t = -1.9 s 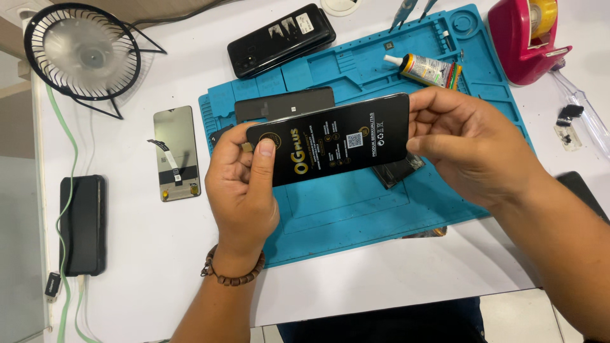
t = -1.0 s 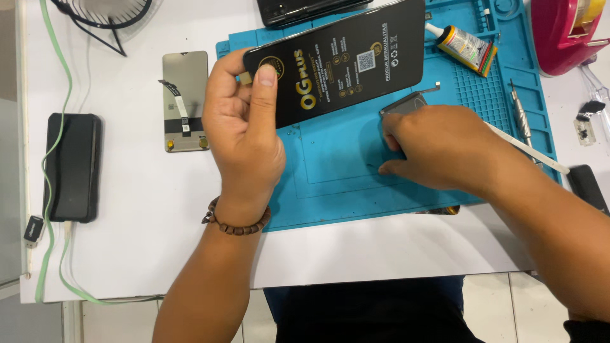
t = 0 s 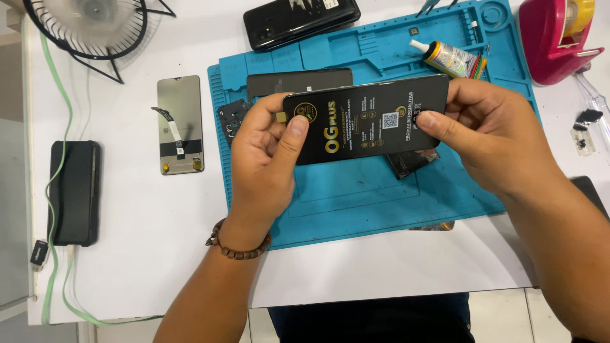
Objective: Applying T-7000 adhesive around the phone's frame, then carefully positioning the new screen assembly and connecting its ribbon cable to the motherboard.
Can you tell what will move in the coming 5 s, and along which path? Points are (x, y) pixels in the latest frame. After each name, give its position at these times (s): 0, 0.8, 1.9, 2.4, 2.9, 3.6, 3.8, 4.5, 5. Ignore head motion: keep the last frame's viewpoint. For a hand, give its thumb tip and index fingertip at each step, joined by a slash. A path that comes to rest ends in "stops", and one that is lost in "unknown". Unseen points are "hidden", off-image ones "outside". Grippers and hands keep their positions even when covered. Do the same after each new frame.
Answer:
phone frame with new screen: (365, 120) (368, 120) (331, 144) (361, 160) (374, 163) (379, 162) (377, 162) (374, 163) (371, 165)
left hand: (298, 121)/(299, 100) (316, 127)/(309, 96) (308, 161)/(308, 84) (355, 192)/(348, 129) (381, 206)/(363, 137) (377, 203)/(359, 124) (375, 204)/(352, 122) (376, 204)/(353, 122) (377, 202)/(366, 113)
right hand: (424, 118)/(421, 114) (419, 128)/(426, 123) (408, 225)/(424, 169) (525, 144)/(428, 154) (382, 188)/(392, 160) (384, 180)/(396, 167) (388, 181)/(387, 164) (386, 178)/(382, 164) (383, 177)/(380, 163)

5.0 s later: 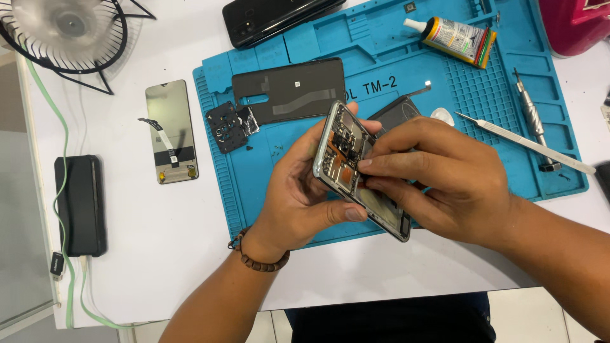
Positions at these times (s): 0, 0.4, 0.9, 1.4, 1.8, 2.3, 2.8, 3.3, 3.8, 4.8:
phone frame with new screen: (357, 171) (355, 175) (355, 174) (326, 153) (322, 138) (314, 128) (331, 133) stops
left hand: (363, 213)/(351, 112) (357, 218)/(354, 113) (360, 216)/(352, 113) (316, 187)/(308, 109) (283, 131)/(309, 90) (319, 146)/(300, 103) (329, 159)/(310, 115) (348, 174)/(320, 111) (353, 169)/(324, 114) (338, 156)/(322, 115)
right hand: (371, 184)/(365, 169) (370, 187)/(365, 170) (372, 185)/(364, 168) (409, 145)/(390, 153) (434, 174)/(364, 172) (381, 183)/(350, 184) (365, 169)/(376, 134) (367, 163)/(371, 160) (366, 165)/(373, 164) (364, 181)/(368, 170)

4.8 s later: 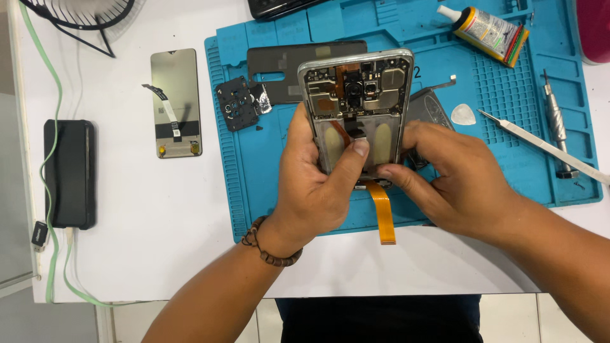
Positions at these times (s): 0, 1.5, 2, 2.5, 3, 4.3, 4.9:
phone frame with new screen: (356, 118) (383, 144) (384, 147) (386, 151) (392, 154) (325, 116) (335, 123)
black phone battery: (427, 114) (427, 114) (427, 114) (427, 114) (427, 114) (458, 94) (457, 94)
left hand: (361, 143)/(347, 99) (375, 163)/(376, 128) (374, 162)/(377, 137) (376, 160)/(378, 129) (378, 166)/(379, 152) (322, 124)/(313, 91) (328, 121)/(323, 89)
right hand: (383, 174)/(387, 163) (381, 168)/(381, 162) (378, 166)/(385, 169) (380, 166)/(380, 169) (385, 166)/(371, 160) (436, 109)/(438, 94) (497, 72)/(424, 80)

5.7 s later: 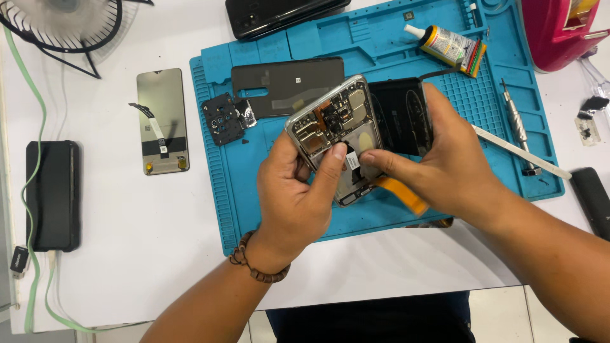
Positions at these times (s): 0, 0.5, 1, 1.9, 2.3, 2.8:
phone frame with new screen: (337, 140) (330, 132) (334, 137) (350, 125) stops
black phone battery: (400, 116) (420, 107) (427, 104) (372, 144) (378, 142) (380, 142)
left hand: (341, 149)/(329, 111) (330, 142)/(321, 109) (335, 141)/(327, 109) (326, 144)/(328, 101) (331, 144)/(327, 97) (328, 143)/(322, 94)
right hand: (365, 155)/(385, 103) (387, 154)/(397, 93) (422, 119)/(417, 73) (397, 150)/(406, 122) (405, 144)/(418, 121) (406, 143)/(412, 120)

